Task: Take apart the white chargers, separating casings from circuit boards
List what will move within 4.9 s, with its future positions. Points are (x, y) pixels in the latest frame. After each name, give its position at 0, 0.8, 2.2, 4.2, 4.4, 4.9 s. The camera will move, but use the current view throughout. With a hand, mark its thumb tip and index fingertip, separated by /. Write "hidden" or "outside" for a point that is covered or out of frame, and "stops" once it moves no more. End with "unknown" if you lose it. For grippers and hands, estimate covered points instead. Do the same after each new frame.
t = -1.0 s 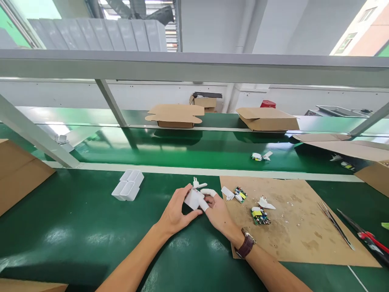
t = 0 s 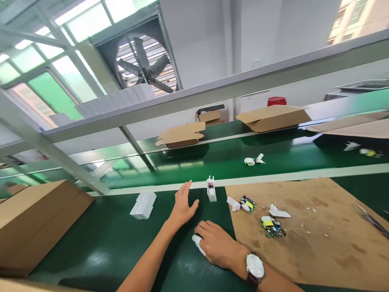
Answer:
white charger casing: (145, 211) (153, 207) (193, 219) (190, 222) stops
circuit board with white plug cap: (250, 161) (250, 161) (226, 167) hidden (193, 218) (188, 219)
left hand: (194, 199)/(191, 181) (159, 202)/(151, 201) (199, 234)/(194, 218) (200, 239)/(197, 209) (197, 232)/(190, 205) (192, 224)/(191, 205)
right hand: (201, 245)/(200, 244) (201, 244)/(198, 244) (227, 170)/(223, 166) unknown

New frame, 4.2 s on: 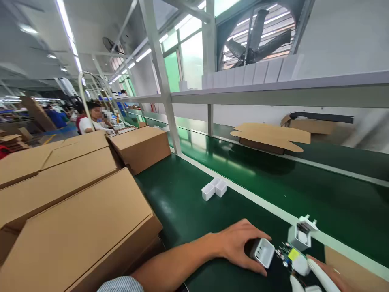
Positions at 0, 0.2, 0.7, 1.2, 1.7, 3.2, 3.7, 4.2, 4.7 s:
white charger casing: (263, 252) (266, 252) (268, 254) (269, 257) (270, 257) (275, 263) (276, 266) (275, 265) (269, 260)
circuit board with white plug cap: hidden (293, 266) (290, 265) (290, 265) (291, 264) (272, 261) (269, 257) (270, 254) (270, 249)
circuit board with white plug cap: outside outside outside outside outside outside (344, 229) outside outside
left hand: (278, 291)/(279, 247) (272, 275)/(277, 237) (265, 257)/(282, 241) (266, 258)/(286, 245) (268, 261)/(286, 244) (265, 267)/(278, 244) (266, 269)/(277, 253) (263, 253)/(272, 233) (261, 243)/(263, 218)

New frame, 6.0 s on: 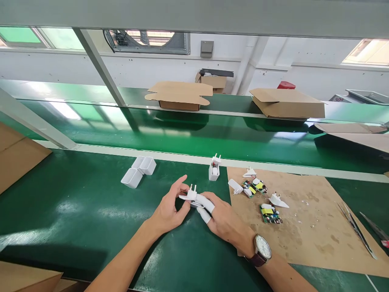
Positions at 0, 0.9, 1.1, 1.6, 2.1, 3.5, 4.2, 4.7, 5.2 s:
white charger casing: (193, 202) (198, 203) (198, 203) (192, 192) (203, 170) stops
white charger casing: (131, 178) (131, 178) (131, 178) (131, 178) (131, 178) (186, 187) (187, 190) stops
circuit board with white plug cap: (258, 185) (258, 185) (258, 185) (258, 185) (258, 185) (253, 186) (214, 204) (205, 211) (202, 206)
left hand: (187, 197)/(186, 175) (201, 214)/(192, 184) (201, 215)/(193, 188) (191, 197)/(188, 176) (206, 176)/(202, 161) (191, 193)/(190, 176) (188, 202)/(190, 179) (188, 204)/(190, 179) (186, 205)/(184, 173)
right hand: (202, 207)/(194, 196) (204, 198)/(195, 198) (203, 199)/(193, 200) (204, 200)/(198, 189) (198, 218)/(191, 211) (254, 187)/(245, 176) (215, 214)/(213, 205) (208, 219)/(200, 200) (212, 214)/(202, 200)

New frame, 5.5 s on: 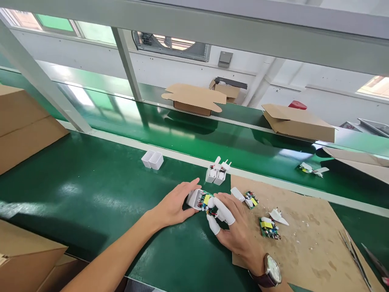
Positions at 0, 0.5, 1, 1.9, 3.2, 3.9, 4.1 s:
circuit board with white plug cap: (206, 201) (207, 203) (206, 203) (207, 201) (201, 193) (205, 196) (200, 198)
left hand: (195, 207)/(199, 179) (196, 204)/(203, 181) (196, 205)/(204, 183) (197, 205)/(204, 183) (195, 198)/(198, 177) (196, 202)/(194, 175) (197, 204)/(200, 184)
right hand: (216, 213)/(213, 199) (215, 214)/(211, 197) (215, 213)/(213, 196) (216, 212)/(213, 194) (208, 207)/(200, 196) (210, 209)/(200, 199) (209, 209)/(200, 200)

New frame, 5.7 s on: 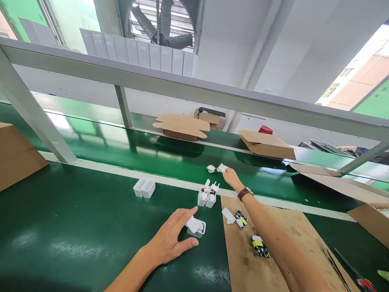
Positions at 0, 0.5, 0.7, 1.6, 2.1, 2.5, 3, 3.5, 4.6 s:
white charger casing: (196, 228) (197, 228) (197, 228) (201, 231) (194, 224) (186, 196) (195, 193) stops
white charger casing: (148, 189) (148, 189) (148, 189) (148, 189) (148, 189) (148, 189) (148, 189) (150, 186) (187, 210)
circuit board with white plug cap: (236, 193) (246, 208) (257, 227) (253, 225) (253, 225) (253, 225) (253, 225) (253, 225) hidden
left hand: (195, 238)/(197, 208) (193, 236)/(194, 205) (193, 231)/(191, 202) (200, 240)/(196, 211) (192, 232)/(192, 205) (189, 202)/(184, 185) (199, 201)/(193, 181) (159, 188)/(155, 181) (191, 219)/(184, 219)

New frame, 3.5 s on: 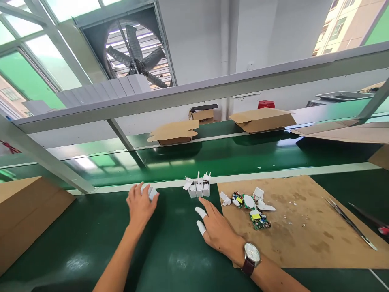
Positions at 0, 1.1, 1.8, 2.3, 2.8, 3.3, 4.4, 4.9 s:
white charger casing: (152, 193) (186, 204) (190, 202) (192, 203) (193, 203) (194, 203) (194, 211) (196, 212)
circuit board with white plug cap: (249, 201) hidden hidden hidden hidden hidden (251, 202) (231, 193)
left hand: (156, 192)/(153, 187) (186, 210)/(182, 212) (192, 208)/(188, 209) (192, 206)/(184, 210) (193, 205)/(183, 208) (194, 207)/(187, 211) (192, 217)/(191, 201) (189, 220)/(189, 201)
right hand: (204, 217)/(197, 209) (229, 196)/(227, 184) (207, 182)/(202, 178) (205, 185)/(207, 168) (207, 183)/(206, 167) (210, 182)/(207, 167) (265, 199)/(259, 199) (237, 182)/(234, 180)

